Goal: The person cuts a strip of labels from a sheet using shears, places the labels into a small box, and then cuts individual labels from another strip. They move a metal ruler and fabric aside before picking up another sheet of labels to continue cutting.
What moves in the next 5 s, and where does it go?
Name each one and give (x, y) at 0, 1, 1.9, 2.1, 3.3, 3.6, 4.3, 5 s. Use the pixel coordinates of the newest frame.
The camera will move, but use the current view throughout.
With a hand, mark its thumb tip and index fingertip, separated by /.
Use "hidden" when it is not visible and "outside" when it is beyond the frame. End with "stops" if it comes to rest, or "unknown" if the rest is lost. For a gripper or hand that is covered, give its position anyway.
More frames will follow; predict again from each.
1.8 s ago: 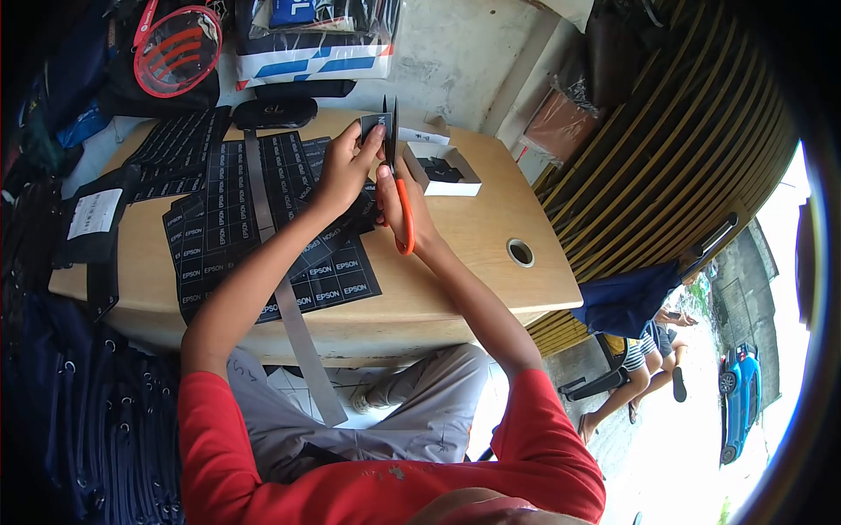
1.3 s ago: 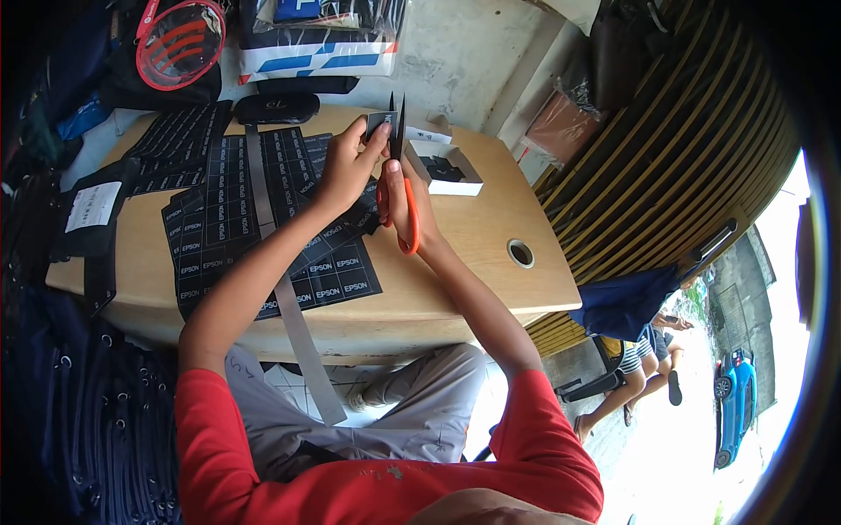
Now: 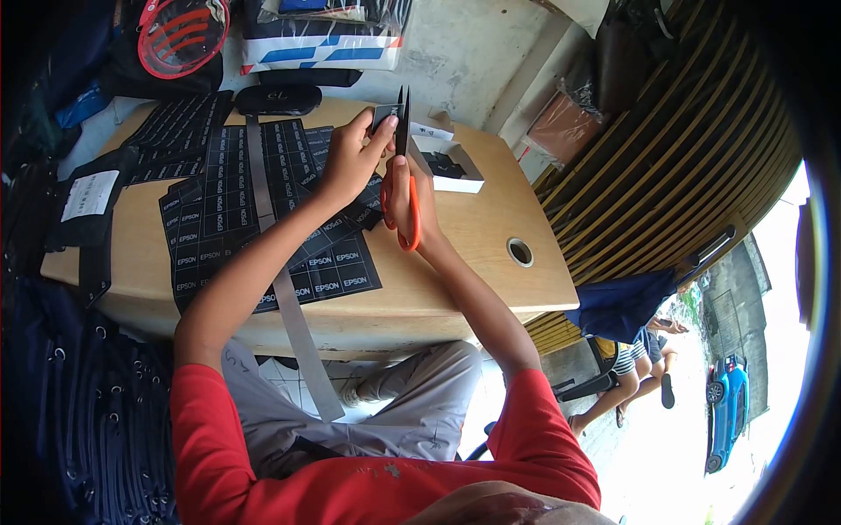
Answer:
orange-handled shears: (402, 168) (494, 164) (487, 167) (466, 163) (402, 168) (415, 160) (419, 162) (423, 164)
black EPSON label strip: (384, 121) (391, 129) (348, 196) (355, 180) (362, 127) (387, 113) (387, 122) (390, 122)
left hand: (395, 122)/(387, 136) (403, 131)/(392, 142) (357, 215)/(355, 200) (364, 205)/(361, 190) (379, 122)/(367, 131) (403, 111)/(397, 115) (410, 120)/(401, 124) (410, 118)/(402, 118)
right hand: (400, 156)/(387, 177) (499, 149)/(482, 160) (487, 151)/(481, 164) (458, 149)/(462, 160) (392, 157)/(390, 171) (405, 151)/(404, 173) (410, 148)/(408, 174) (415, 147)/(414, 171)

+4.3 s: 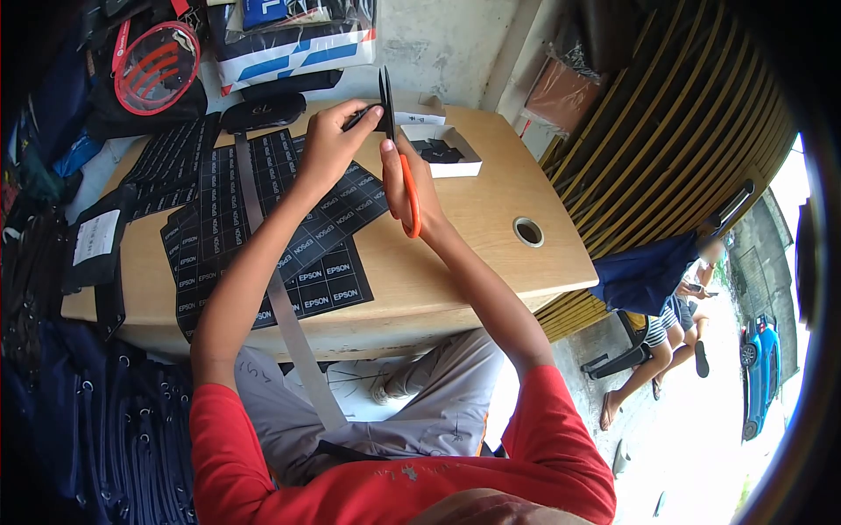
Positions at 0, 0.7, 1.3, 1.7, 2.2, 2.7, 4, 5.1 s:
orange-handled shears: (397, 155) (400, 156) (415, 144) (411, 145) (438, 137) (435, 141) (416, 139) (411, 141)
black EPSON label strip: (357, 119) (360, 119) (350, 160) (357, 164) (383, 168) (394, 161) (379, 161) (353, 156)
left hand: (379, 113)/(373, 118) (378, 111)/(372, 112) (360, 125)/(362, 135) (369, 147)/(367, 154) (382, 181)/(376, 176) (407, 181)/(391, 198) (392, 155)/(380, 140) (373, 147)/(382, 170)
right hand: (384, 142)/(390, 168) (387, 140)/(393, 165) (402, 129)/(401, 141) (382, 146)/(399, 144) (411, 144)/(424, 130) (412, 141)/(431, 130) (394, 161)/(420, 125) (382, 153)/(402, 128)

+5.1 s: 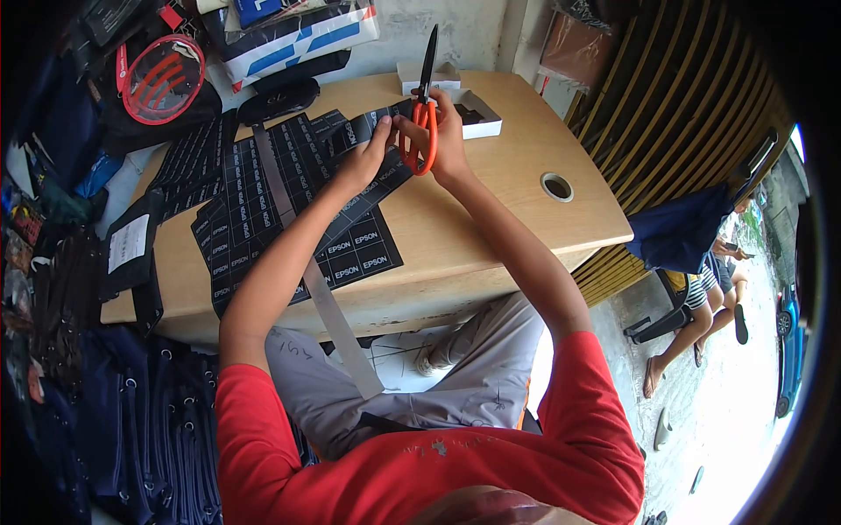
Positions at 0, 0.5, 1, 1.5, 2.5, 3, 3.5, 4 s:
orange-handled shears: (423, 105) (402, 116) (385, 128) stops
black EPSON label strip: (368, 127) (341, 111) (307, 105) (290, 107) (321, 109) stops
left hand: (386, 115)/(399, 138) (353, 100)/(361, 111) (316, 86)/(331, 101) (297, 83)/(325, 97) (342, 84)/(350, 113) (346, 85)/(353, 110) (346, 87)/(351, 115) (349, 88)/(354, 108)
right hand: (396, 120)/(413, 94) (383, 119)/(392, 112) (384, 114)/(374, 142) (369, 125)/(367, 149) (373, 123)/(372, 148) (374, 127)/(375, 149) (372, 129)/(383, 149) (374, 128)/(383, 151)

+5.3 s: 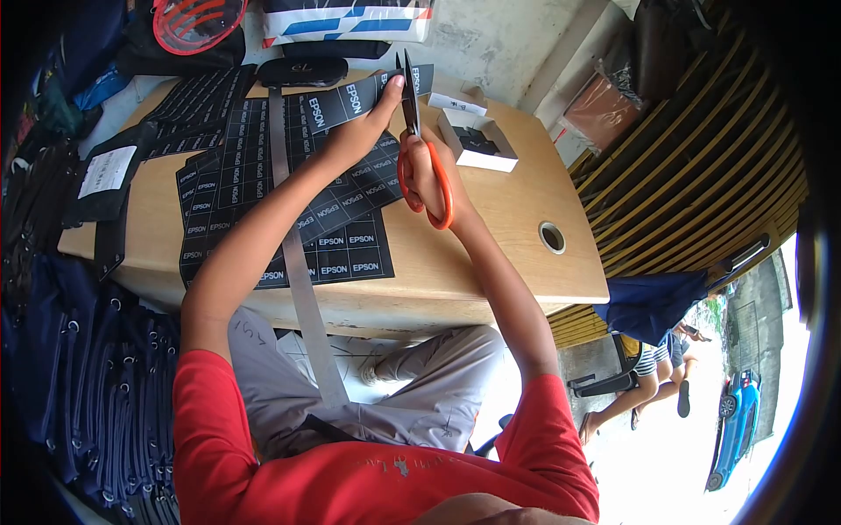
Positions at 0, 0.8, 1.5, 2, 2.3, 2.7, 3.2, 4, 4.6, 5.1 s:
orange-handled shears: (417, 139) (416, 140) (417, 141) (452, 130) (451, 131) (452, 133) (435, 144) (427, 151) (471, 130) (469, 132)
black EPSON label strip: (367, 96) (365, 97) (352, 100) (353, 90) (368, 113) (407, 159) (389, 219) stops
left hand: (402, 84)/(401, 103) (400, 83)/(397, 108) (401, 82)/(396, 110) (397, 89)/(387, 106) (404, 137)/(394, 131) (430, 186)/(412, 172) (366, 87)/(375, 115) (393, 105)/(399, 118) (279, 56)/(289, 60) (305, 173)/(292, 153)
right hand: (413, 138)/(405, 155) (410, 138)/(405, 155) (410, 137)/(407, 153) (451, 118)/(437, 139) (447, 121)/(435, 140) (453, 122)/(438, 139) (457, 119)/(422, 151) (460, 120)/(412, 162) (502, 114)/(455, 127) (485, 116)/(454, 133)

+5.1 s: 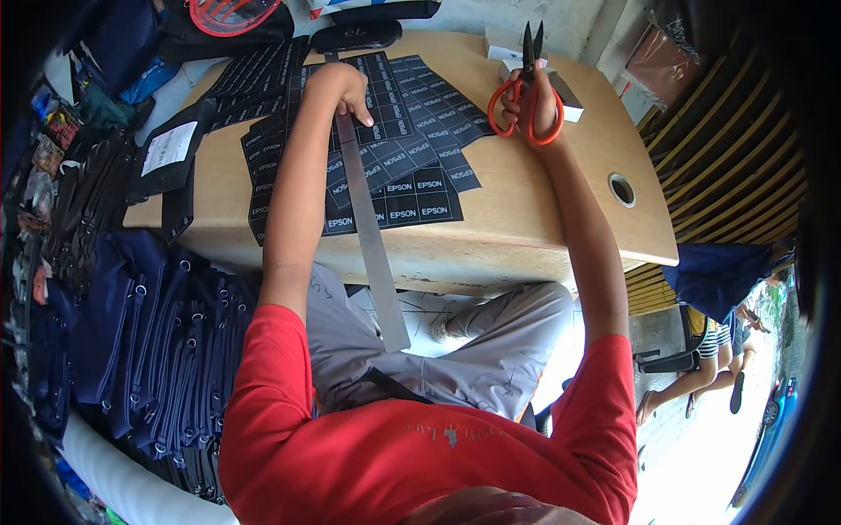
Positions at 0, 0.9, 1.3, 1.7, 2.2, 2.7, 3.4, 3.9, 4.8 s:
orange-handled shears: (528, 79) (523, 80) (528, 78) (587, 92) (621, 96) (592, 293) (603, 276) (557, 255) (552, 286)
black EPSON label strip: (455, 165) (455, 165) (455, 165) (455, 165) (455, 165) (457, 174) (467, 236) (443, 279) (427, 287)
single black EPSON label: hidden (379, 17) (400, 16) (456, 68) (546, 74) hidden hidden hidden hidden
left hand: (370, 127)/(355, 110) (345, 16)/outside (387, 9)/(400, 21) (465, 63)/(451, 59) (548, 95)/(542, 74) (443, 195)/(463, 171) (498, 207)/(496, 211) (482, 243)/(483, 254) (397, 249)/(460, 277)
right hand: (542, 62)/(513, 80) (528, 62)/(510, 83) (543, 61)/(512, 79) (597, 76)/(578, 79) (623, 83)/(609, 84) (612, 297)/(579, 265) (573, 270)/(580, 251) (498, 261)/(528, 226) (486, 314)/(518, 273)

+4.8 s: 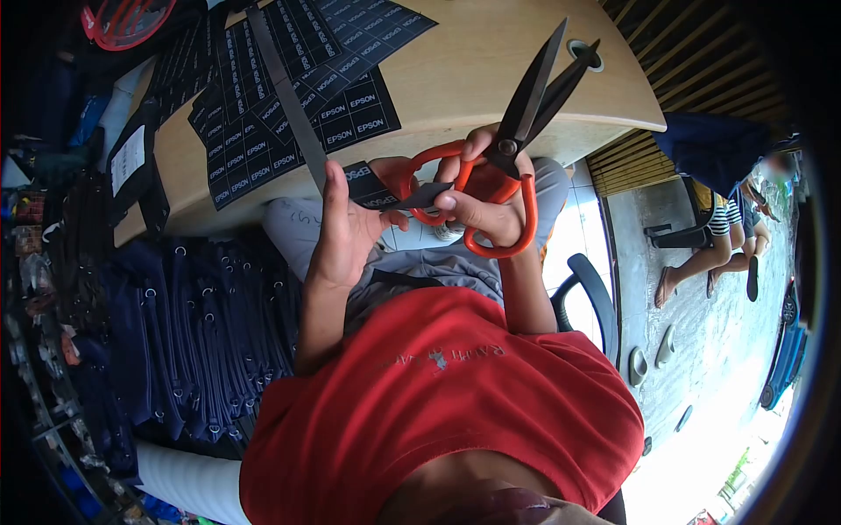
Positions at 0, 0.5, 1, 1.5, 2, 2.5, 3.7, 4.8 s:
orange-handled shears: (503, 155) (503, 139) (474, 141) (458, 133) (405, 189) (403, 183) (407, 181) (417, 179)
black EPSON label strip: (378, 186) (333, 173) (332, 162) (335, 185) (292, 189) (317, 184) (321, 189) (336, 184)
left hand: (331, 160)/(412, 168) (294, 146)/(317, 125) (326, 159)/(294, 115) (382, 161)/(389, 174) (345, 140)/(364, 170) (367, 141)/(381, 152) (375, 142)/(384, 162) (381, 145)/(387, 165)
right hand: (439, 198)/(462, 149) (470, 164)/(473, 135) (409, 164)/(439, 136) (416, 151)/(424, 138) (397, 204)/(384, 196) (394, 190)/(385, 190) (400, 186)/(386, 192) (417, 176)/(396, 193)

